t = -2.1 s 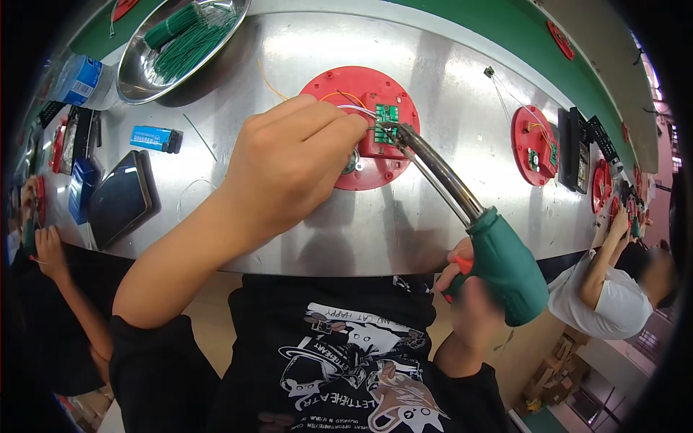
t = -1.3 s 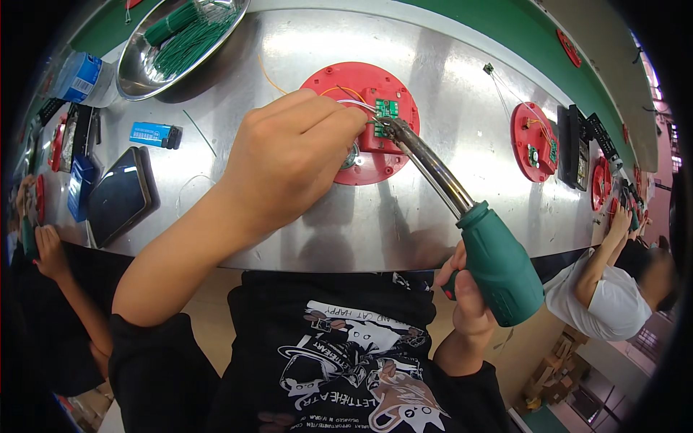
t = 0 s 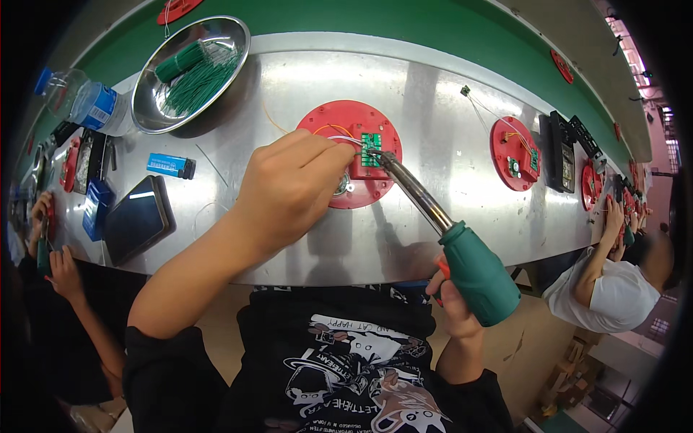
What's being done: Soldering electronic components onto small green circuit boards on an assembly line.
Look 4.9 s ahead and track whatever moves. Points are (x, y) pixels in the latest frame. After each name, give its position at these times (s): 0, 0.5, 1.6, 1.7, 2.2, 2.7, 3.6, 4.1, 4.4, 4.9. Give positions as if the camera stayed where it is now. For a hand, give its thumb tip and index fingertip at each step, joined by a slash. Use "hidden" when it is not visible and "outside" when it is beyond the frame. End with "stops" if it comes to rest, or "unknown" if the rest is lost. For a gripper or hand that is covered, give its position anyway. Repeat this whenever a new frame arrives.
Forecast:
green soldering gun: (467, 251) (462, 250) (488, 253) (494, 250) (560, 225) (551, 222) (557, 220) (556, 219) (555, 237) (472, 249)
red disc with circuit board: (349, 154) (349, 154) (349, 154) (349, 154) (391, 126) (503, 0) stops
red disc with circuit board: (179, 9) (179, 9) (179, 9) (179, 9) (179, 9) outside (334, 158) stops
thin green wire: hidden hidden hidden hidden hidden hidden hidden (211, 61) (248, 84) (345, 155)
left hand: (337, 167)/(347, 155) (336, 163)/(348, 153) (335, 168)/(351, 152) (334, 167)/(349, 154) (384, 159)/(402, 117) outside (214, 54)/(213, 50) (203, 67)/(202, 65) (258, 85)/(262, 77) (327, 167)/(328, 163)
right hand: (436, 284)/(444, 266) (430, 283)/(437, 268) (457, 287)/(457, 247) (465, 285)/(462, 249) (548, 240)/(530, 220) (539, 234)/(525, 217) (546, 234)/(529, 216) (545, 233)/(529, 216) (536, 262)/(523, 229) (438, 279)/(449, 262)

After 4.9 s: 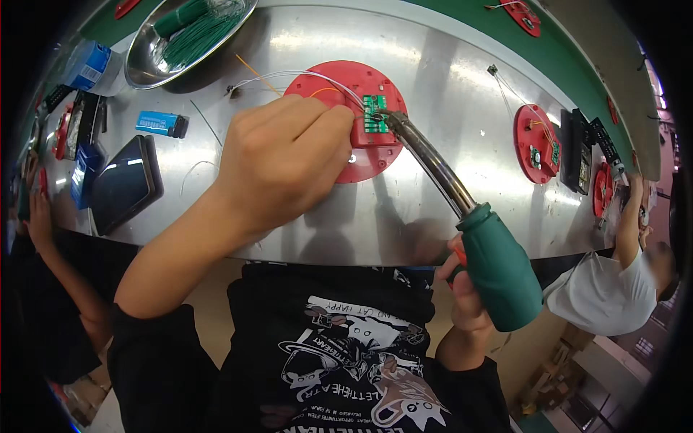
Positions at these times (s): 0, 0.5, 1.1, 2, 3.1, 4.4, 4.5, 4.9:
green soldering gun: (487, 238) (489, 231) (499, 221) (495, 230) (499, 222) (571, 222) stops
red disc with circuit board: (128, 6) (128, 6) (128, 6) (128, 6) (128, 6) (128, 6) outside outside
left hand: (336, 131)/(338, 125) (333, 135)/(340, 125) (333, 137)/(338, 126) (333, 135)/(346, 118) (333, 134)/(349, 118) outside outside outside
right hand: (448, 266)/(460, 249) (442, 271)/(453, 258) (471, 263)/(462, 233) (461, 274)/(463, 221) (478, 262)/(462, 239) (559, 233)/(546, 211) stops

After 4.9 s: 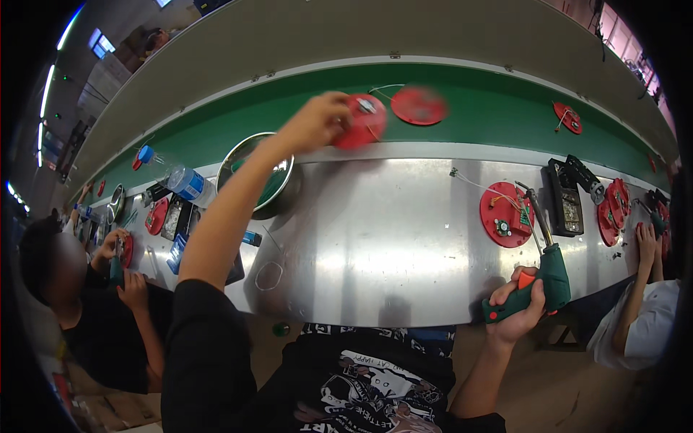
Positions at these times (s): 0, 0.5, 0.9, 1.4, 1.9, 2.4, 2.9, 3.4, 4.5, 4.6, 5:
green soldering gun: (553, 267) (553, 265) (552, 266) (553, 266) (551, 265) (454, 301) (438, 305) (446, 292) (455, 297) (454, 297) (439, 297)
red disc with circuit board: (356, 121) (345, 246) (314, 237) (335, 251) stops
thin green wire: hidden hidden hidden hidden (280, 158) (335, 246) (341, 248) stops
left hand: (335, 130)/(348, 124) (325, 246)/(331, 243) (333, 243)/(324, 217) (271, 173)/(271, 166) (271, 162)/(276, 154) (325, 254)/(326, 249) (329, 261)/(332, 251) stops
right hand: (542, 281)/(526, 269) (543, 281)/(525, 268) (543, 280)/(526, 268) (540, 278)/(526, 267) (537, 280)/(523, 268) (426, 335)/(433, 294) (415, 335)/(419, 312) (428, 323)/(429, 314) (431, 329)/(441, 295) (430, 329)/(442, 294) (418, 329)/(423, 302)

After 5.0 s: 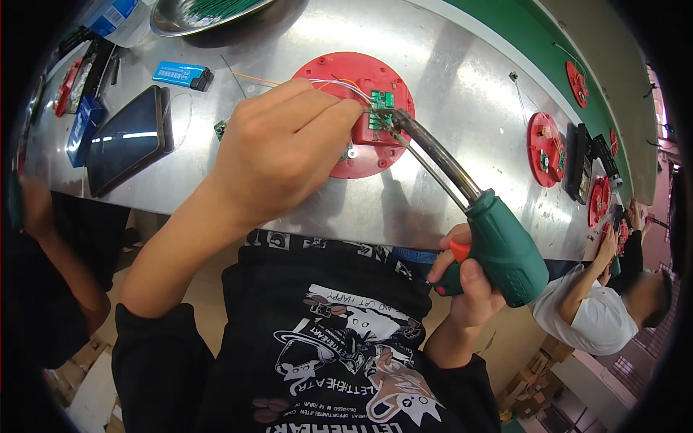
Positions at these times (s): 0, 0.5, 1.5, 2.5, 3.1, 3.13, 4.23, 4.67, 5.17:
green soldering gun: (497, 225) (501, 221) (546, 216) (541, 213) (541, 210) (541, 208) (487, 244) (476, 244) (480, 240)
thin green wire: (366, 109) (366, 111) (362, 112) (361, 112) (360, 108) (357, 106) (347, 117) stops
left hand: (337, 123)/(350, 108) (332, 127)/(350, 112) (332, 126)/(349, 110) (332, 127)/(349, 111) (335, 119)/(347, 105) (334, 117)/(345, 104) (327, 128)/(333, 115) stops
right hand: (468, 265)/(462, 222) (473, 262)/(461, 232) (525, 242)/(505, 206) (522, 237)/(501, 208) (521, 234)/(507, 200) (521, 233)/(507, 199) (454, 268)/(455, 232) (438, 265)/(438, 251) (444, 263)/(444, 232)

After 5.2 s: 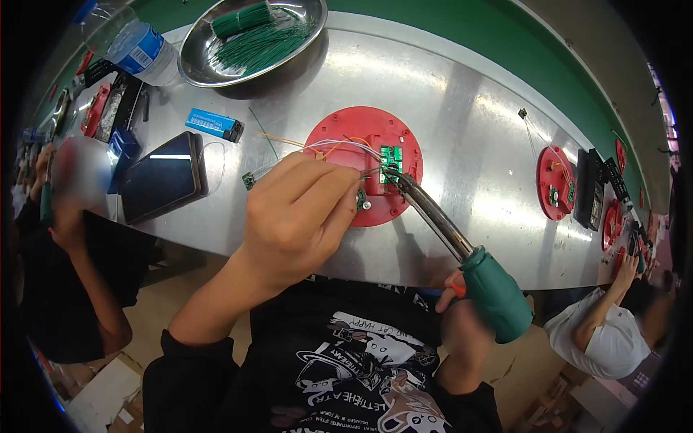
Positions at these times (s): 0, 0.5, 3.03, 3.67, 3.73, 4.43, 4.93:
green soldering gun: (488, 277) (495, 275) (505, 273) (501, 274) (503, 276) (488, 290) (492, 285)
right hand: (454, 299)/(455, 270) (458, 299)/(461, 265) (476, 309)/(474, 270) (464, 307)/(468, 284) (463, 308)/(469, 285) (447, 302)/(462, 284) (449, 306)/(463, 288)

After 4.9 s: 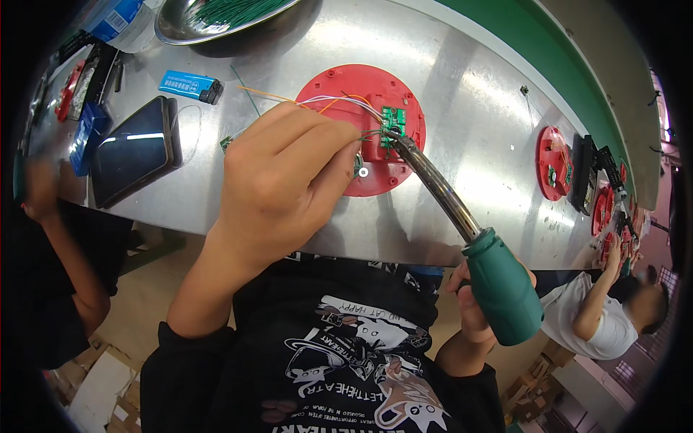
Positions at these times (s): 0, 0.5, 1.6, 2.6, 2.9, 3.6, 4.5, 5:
green soldering gun: (495, 264) (497, 261) (563, 244) (567, 227) (568, 228) (567, 229) (571, 244) (576, 269)
red disc with circuit board: (361, 130) (361, 130) (361, 130) (361, 130) (361, 130) (361, 130) (361, 130) outside
left hand: (342, 144)/(350, 133) (343, 142)/(350, 133) (344, 148)/(350, 136) (339, 141)/(342, 132) (339, 143)/(342, 134) (255, 147)/(262, 133) (202, 162)/(209, 148) outside
right hand: (449, 286)/(464, 267) (455, 286)/(465, 265) (537, 269)/(528, 236) (551, 244)/(536, 223) (550, 243)/(535, 222) (550, 244)/(534, 222) (553, 256)/(540, 233) (563, 273)/(558, 253)

